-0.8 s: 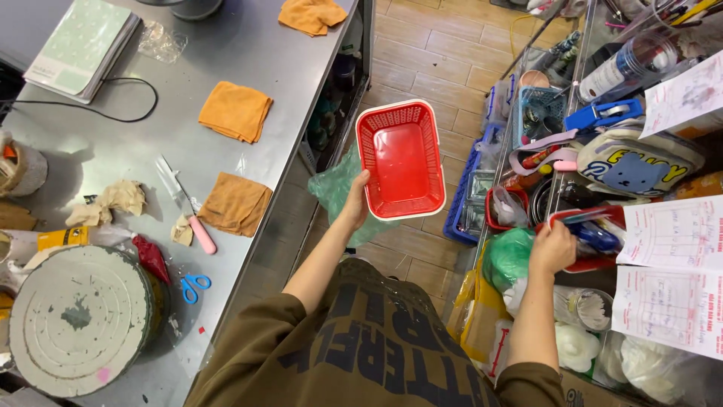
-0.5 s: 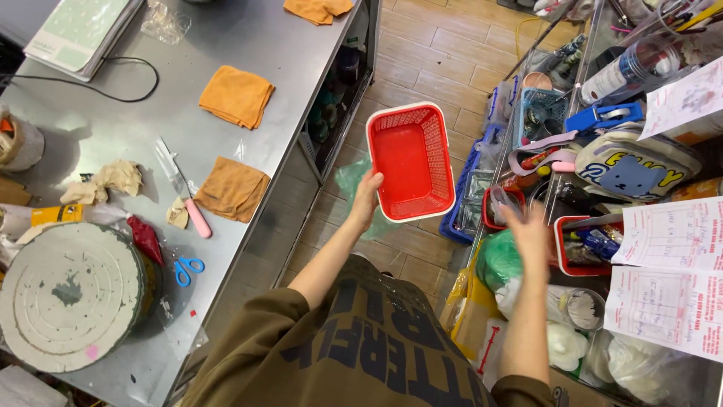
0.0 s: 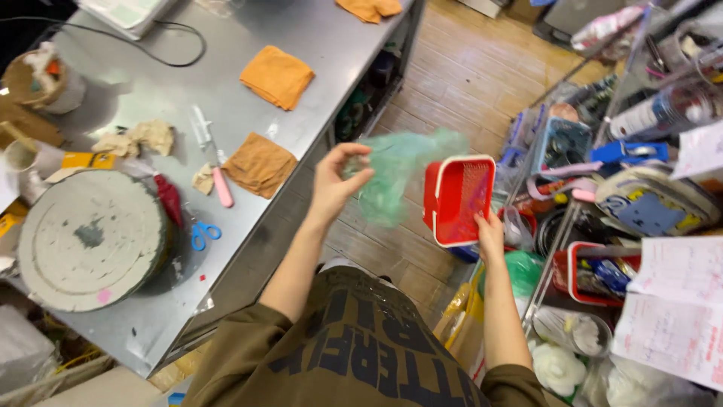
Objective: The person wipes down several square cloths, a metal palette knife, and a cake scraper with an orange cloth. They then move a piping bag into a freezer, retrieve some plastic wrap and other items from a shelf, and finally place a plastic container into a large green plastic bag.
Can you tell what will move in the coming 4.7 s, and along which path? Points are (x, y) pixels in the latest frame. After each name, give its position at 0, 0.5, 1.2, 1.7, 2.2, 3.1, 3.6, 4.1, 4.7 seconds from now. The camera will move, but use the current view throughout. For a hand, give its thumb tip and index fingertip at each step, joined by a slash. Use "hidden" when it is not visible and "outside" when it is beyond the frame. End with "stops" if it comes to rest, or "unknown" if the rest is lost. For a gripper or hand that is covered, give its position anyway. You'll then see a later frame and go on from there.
empty red plastic basket with white rim: (460, 201) (325, 175) (112, 266) (129, 260) (129, 260) (129, 260) (129, 260) (129, 260) (136, 267)
translucent green plastic bag: (398, 172) (64, 281) outside (17, 249) (67, 265) (98, 246) (42, 224) (107, 248) (127, 232)
left hand: (369, 172)/(362, 150) outside outside (73, 364)/(30, 362) (97, 334)/(45, 323) (160, 287)/(122, 284) (106, 274)/(84, 258) (106, 308)/(102, 311) (154, 275)/(131, 265)
right hand: (474, 212)/(473, 200) (351, 196)/(347, 182) (90, 323)/(62, 328) (97, 235)/(59, 188) (102, 293)/(39, 279) (161, 252)/(140, 245) (133, 233)/(124, 234) (155, 243)/(154, 236) (152, 253)/(156, 247)

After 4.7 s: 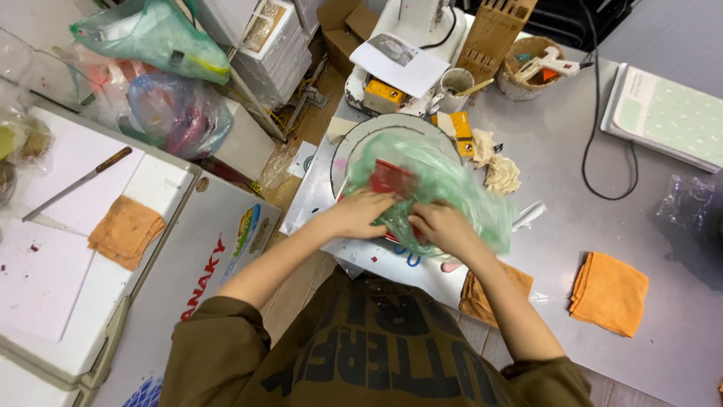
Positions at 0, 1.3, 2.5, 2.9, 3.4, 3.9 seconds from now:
empty red plastic basket with white rim: (393, 203) (404, 218) (400, 193) (400, 196) (410, 186) (405, 197)
translucent green plastic bag: (427, 192) (394, 215) (402, 195) (399, 196) (404, 188) (404, 198)
left hand: (388, 222)/(394, 198) (371, 259)/(387, 199) (334, 154)/(332, 143) (405, 213)/(419, 191) (428, 210)/(428, 188) (393, 173)/(396, 164)
right hand: (411, 222)/(415, 219) (437, 236)/(440, 193) (474, 180)/(482, 187) (445, 191)/(461, 162) (461, 161)/(450, 152) (440, 186)/(435, 172)

